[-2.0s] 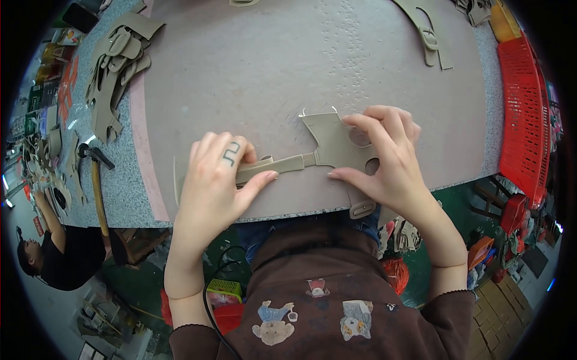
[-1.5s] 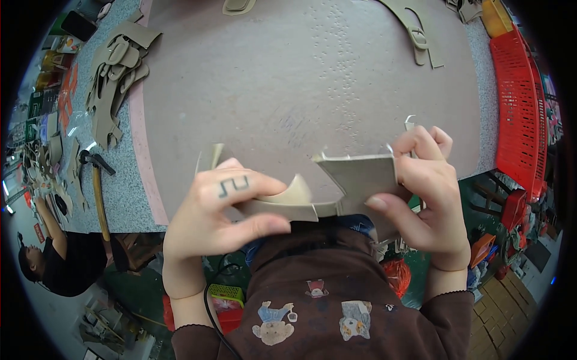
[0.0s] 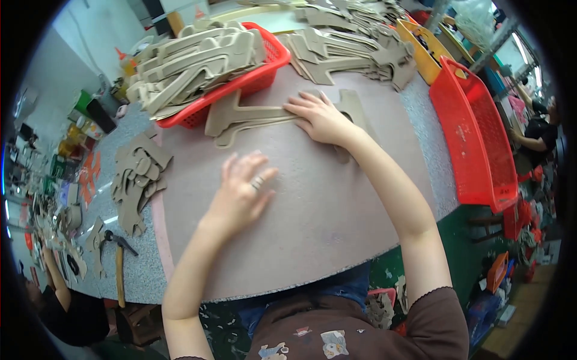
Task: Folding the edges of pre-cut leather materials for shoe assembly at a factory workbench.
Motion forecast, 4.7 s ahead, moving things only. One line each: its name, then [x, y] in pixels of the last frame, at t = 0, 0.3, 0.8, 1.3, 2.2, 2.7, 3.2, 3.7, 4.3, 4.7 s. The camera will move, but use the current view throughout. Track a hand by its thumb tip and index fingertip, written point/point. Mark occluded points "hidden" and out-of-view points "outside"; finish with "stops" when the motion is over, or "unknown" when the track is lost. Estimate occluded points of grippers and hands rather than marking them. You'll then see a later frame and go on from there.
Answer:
joined beige leather sandal upper: [281, 112] [337, 126] [366, 130] stops
stack of joined leather sandal uppers: [275, 120] [334, 131] [367, 134] stops
red plastic basket of leather straps: [212, 76] [212, 76] [218, 103] [240, 160] [228, 166] [242, 170] [254, 185] [245, 190] [256, 186] [195, 87]
left hand: [267, 193]/[274, 171] [212, 198]/[210, 176] [247, 163]/[244, 155] [159, 185]/[155, 160] [216, 244]/[197, 218] [231, 246]/[212, 219] [222, 241]/[222, 231] [181, 251]/[184, 252] [236, 244]/[239, 232] [215, 130]/[221, 121]
right hand: [302, 121]/[293, 104] [357, 134]/[349, 122] [273, 131]/[269, 117] [298, 136]/[280, 118] [244, 163]/[279, 168] [262, 188]/[290, 195] [273, 183]/[285, 199] [255, 193]/[278, 199] [239, 208]/[264, 187] [193, 72]/[217, 64]

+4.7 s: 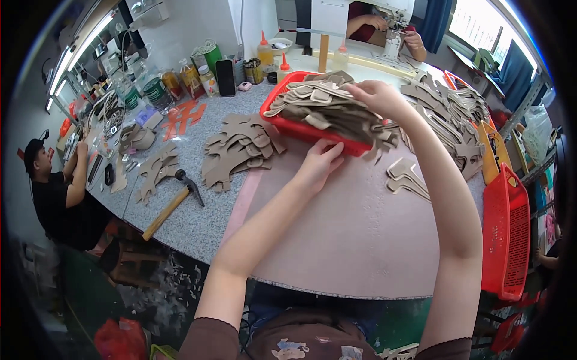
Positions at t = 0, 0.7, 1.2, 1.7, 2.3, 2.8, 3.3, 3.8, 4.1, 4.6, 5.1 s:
joined beige leather sandal upper: [415, 183] [415, 183] [432, 193] [459, 208] stops
stack of joined leather sandal uppers: [413, 188] [413, 188] [430, 195] [457, 210] [458, 215] stops
red plastic basket of leather straps: [325, 110] [320, 109] [320, 109] [320, 109] [305, 104] [225, 125] [233, 130] stops
pile of buckled leather pieces: [240, 146] [242, 136] [276, 181] [400, 214] [400, 214] [394, 198] [387, 180] stops
beige leather piece with buckle: hidden hidden hidden hidden hidden hidden [397, 232] [396, 259] [386, 273] [388, 254] [385, 260]
beige T-shaped leather strap: hidden hidden hidden hidden hidden hidden hidden hidden hidden [228, 97] [248, 92]
left hand: [337, 150]/[340, 146] [230, 155]/[244, 127] [254, 188]/[267, 165] [340, 183]/[365, 177] [259, 123]/[273, 110] [184, 161]/[184, 141] [333, 227]/[348, 209] [360, 244]/[375, 226] [356, 254]/[373, 236] [223, 106]/[226, 100] [242, 93]/[241, 85]
right hand: [342, 101]/[354, 103] [369, 224]/[367, 214] [433, 207]/[436, 193] [449, 230]/[456, 214] [351, 268]/[360, 248] [372, 235]/[394, 208] [381, 214]/[387, 198] [379, 243]/[390, 244] [380, 258]/[394, 261] [373, 270]/[376, 247] [370, 280]/[370, 254]

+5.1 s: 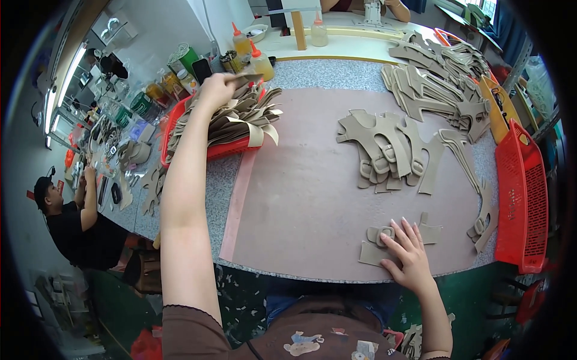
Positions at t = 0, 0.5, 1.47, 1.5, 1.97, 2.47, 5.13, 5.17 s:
beige leather piece with buckle: [397, 241] [410, 225] [396, 256] [391, 254] [403, 224] [405, 241] [385, 255] [384, 255]
beige T-shaped leather strap: [236, 81] [314, 208] [300, 220] [297, 217] [299, 220] [307, 235] [304, 230] [303, 230]
left hand: [230, 83]/[229, 75] [326, 210]/[344, 189] [318, 223]/[323, 213] [315, 220]/[320, 210] [320, 221]/[323, 215] [335, 241]/[334, 238] [340, 252]/[353, 242] [339, 254]/[352, 243]
right hand: [383, 263]/[382, 235] [368, 225]/[364, 206] [397, 241]/[397, 231] [396, 244]/[395, 234] [385, 271]/[379, 264] [381, 236]/[391, 212] [382, 251]/[395, 222] [382, 252]/[396, 223]

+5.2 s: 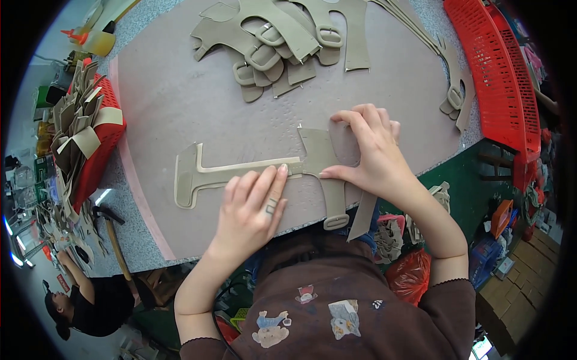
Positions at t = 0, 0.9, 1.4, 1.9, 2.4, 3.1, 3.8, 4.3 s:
beige leather piece with buckle: [334, 171] [439, 108] [455, 90] stops
beige T-shaped leather strap: [230, 175] [289, 29] [409, 6] stops
beige leather piece with buckle: hidden hidden [345, 25] [385, 40] [363, 156] [347, 150] [349, 141] [348, 140]
beige T-shaped leather strap: hidden hidden hidden [52, 182] [43, 206] [249, 210] [240, 172] [241, 169]
left hand: [273, 195]/[281, 176] [238, 59]/[243, 37] [230, 102]/[230, 83] [161, 186]/[155, 173] [52, 221]/[45, 222] [281, 208]/[279, 183] [277, 160]/[275, 159] [279, 158]/[273, 159]
right hand: [328, 167]/[331, 123] [452, 131]/[462, 128] [371, 43]/[362, 21] outside [289, 151]/[274, 139] [286, 200]/[285, 210] [317, 176]/[308, 161] [315, 178]/[307, 163]

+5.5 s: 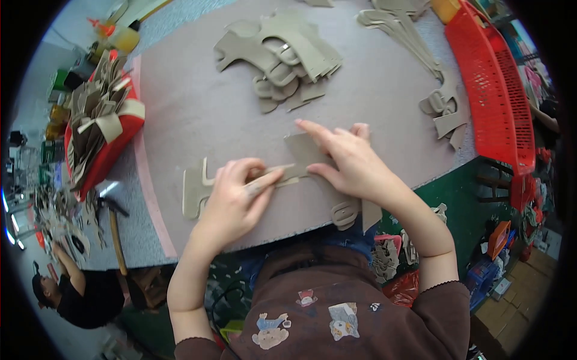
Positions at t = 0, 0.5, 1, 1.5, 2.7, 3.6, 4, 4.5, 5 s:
beige leather piece with buckle: [338, 171] [425, 132] [456, 113] stops
beige T-shaped leather strap: [234, 183] [291, 73] [417, 29] stops
beige leather piece with buckle: hidden hidden [311, 35] [264, 27] [337, 170] [334, 173] [332, 173] [318, 188] [318, 188]
bundle of T-shaped leather straps: hidden hidden hidden hidden [109, 100] [98, 96] [57, 119] [67, 114] [47, 156]
left hand: [261, 191]/[267, 166] [231, 72]/[215, 56] [302, 144]/[311, 122] [252, 186]/[256, 173] [103, 123]/[104, 99] [91, 119]/[88, 106] [66, 129]/[62, 117] [65, 128]/[61, 114] [43, 156]/[38, 139]
right hand: [317, 167]/[303, 129] [430, 116]/[433, 80] [383, 43]/[383, 24] [262, 29]/[268, 24] [333, 151]/[335, 150] [333, 152]/[335, 152] [333, 151]/[335, 152] [319, 144]/[320, 130] [101, 96]/[99, 93]

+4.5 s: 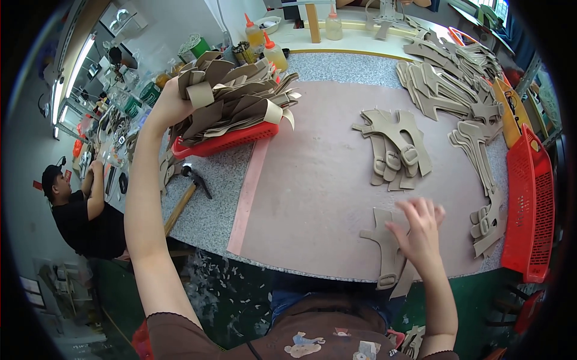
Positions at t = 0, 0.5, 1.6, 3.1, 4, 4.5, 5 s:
bundle of T-shaped leather straps: [206, 88] [169, 103] [230, 151] [265, 187] stops
beige T-shaped leather strap: hidden hidden hidden [244, 132] [259, 174] stops
beige T-shaped leather strap: hidden hidden hidden hidden [252, 129] [247, 130] [263, 169]
beige T-shaped leather strap: hidden hidden hidden hidden [249, 141] [237, 142] [229, 143]
left hand: [201, 98]/[203, 84] [168, 99]/[173, 84] [277, 164]/[284, 130] [241, 142]/[245, 139] [242, 121]/[237, 126] [214, 154]/[219, 157] [217, 150]/[220, 140]
right hand: [391, 223]/[395, 213] [244, 99]/[241, 96] [300, 86]/[291, 57] [265, 127]/[254, 123] [376, 174]/[360, 161] [321, 176]/[302, 172] [273, 214]/[260, 203]

